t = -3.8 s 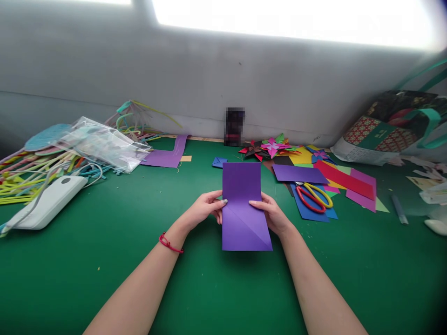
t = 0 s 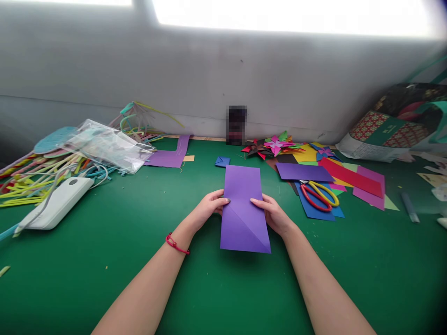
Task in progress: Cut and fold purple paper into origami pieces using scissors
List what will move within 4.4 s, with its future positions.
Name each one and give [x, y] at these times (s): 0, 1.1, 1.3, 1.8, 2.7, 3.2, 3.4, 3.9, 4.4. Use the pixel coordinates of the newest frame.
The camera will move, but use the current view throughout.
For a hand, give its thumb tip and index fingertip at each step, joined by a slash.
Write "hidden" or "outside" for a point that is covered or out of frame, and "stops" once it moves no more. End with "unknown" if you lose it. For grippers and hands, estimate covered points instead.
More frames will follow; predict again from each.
purple paper sheet with diagonal crease: [244, 208] [257, 232] [265, 246] [264, 265] [228, 177] [232, 177] [244, 182] [240, 194] [241, 197]
left hand: [230, 200]/[237, 192] [231, 214]/[241, 209] [231, 230]/[244, 227] [240, 258]/[247, 256] [226, 190]/[226, 182] [232, 194]/[234, 185] [239, 204]/[245, 201] [227, 187]/[220, 174] [232, 192]/[231, 185]
right hand: [253, 200]/[247, 194] [258, 210]/[253, 204] [263, 219]/[258, 223] [255, 230]/[247, 229] [253, 194]/[246, 186] [248, 199]/[248, 184] [254, 192]/[250, 187] [252, 195]/[254, 182] [255, 193]/[256, 177]

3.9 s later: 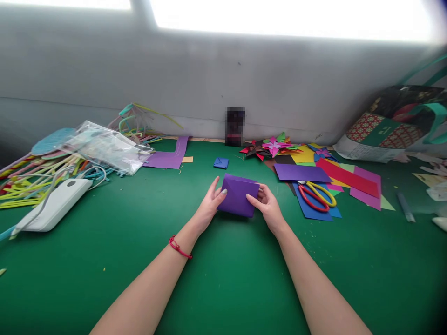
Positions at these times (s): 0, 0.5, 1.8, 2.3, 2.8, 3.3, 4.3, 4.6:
purple paper sheet with diagonal crease: [238, 195] [239, 198] [236, 199] [241, 203] [241, 235] [240, 214] [235, 220] [235, 219]
left hand: [225, 188]/[218, 176] [229, 193]/[229, 186] [227, 191]/[229, 190] [228, 193]/[231, 196] [240, 212]/[234, 219] [233, 198]/[234, 200] [230, 194]/[241, 191] [231, 196]/[243, 194]
right hand: [250, 196]/[252, 183] [253, 193]/[254, 178] [251, 193]/[247, 196] [253, 195]/[255, 202] [247, 213]/[250, 221] [249, 198]/[244, 203] [243, 203]/[236, 201] [243, 203]/[237, 200]

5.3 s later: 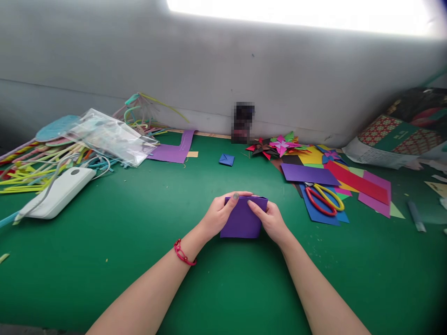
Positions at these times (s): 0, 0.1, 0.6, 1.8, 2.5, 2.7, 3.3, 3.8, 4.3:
left hand: [239, 194]/[252, 192] [239, 193]/[252, 192] [234, 192]/[249, 194] [238, 193]/[246, 194] [237, 193]/[246, 196] [238, 193]/[245, 200] [237, 193]/[231, 207] unknown
right hand: [251, 204]/[245, 201] [251, 204]/[245, 202] [250, 203]/[245, 203] [253, 201]/[250, 205] [253, 202]/[250, 205] [253, 201]/[250, 204] [251, 202]/[250, 205] [252, 202]/[252, 206] [253, 201]/[254, 206]

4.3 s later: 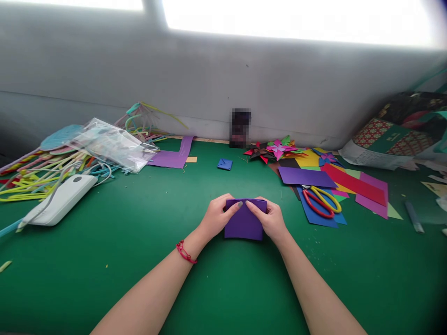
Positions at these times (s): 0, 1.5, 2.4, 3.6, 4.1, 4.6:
left hand: [239, 201]/[233, 211] [234, 199]/[231, 213] [233, 195]/[227, 209] stops
right hand: [249, 204]/[251, 209] [250, 205]/[251, 210] [257, 204]/[252, 211] [257, 202]/[255, 215] [257, 203]/[259, 218] [257, 202]/[258, 217]

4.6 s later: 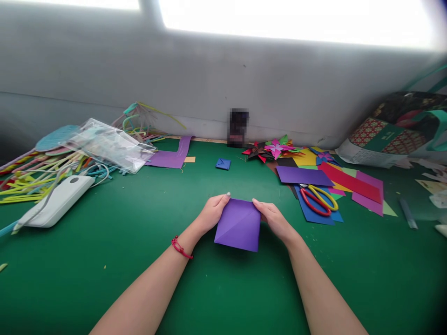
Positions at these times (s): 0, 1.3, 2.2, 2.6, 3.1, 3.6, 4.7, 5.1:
purple paper sheet with diagonal crease: [239, 225] [241, 232] [242, 237] [242, 237] [243, 238] [241, 237] [238, 222] [238, 227]
left hand: [231, 194]/[225, 208] [238, 203]/[234, 214] [241, 207]/[240, 220] [241, 207]/[239, 220] [240, 207]/[238, 221] [239, 205]/[235, 220] [232, 196]/[231, 208] [234, 198]/[231, 211]
right hand: [254, 201]/[256, 216] [250, 207]/[251, 218] [248, 212]/[249, 222] [247, 213]/[247, 220] [247, 212]/[250, 222] [246, 211]/[255, 223] [250, 201]/[252, 213] [252, 200]/[260, 218]

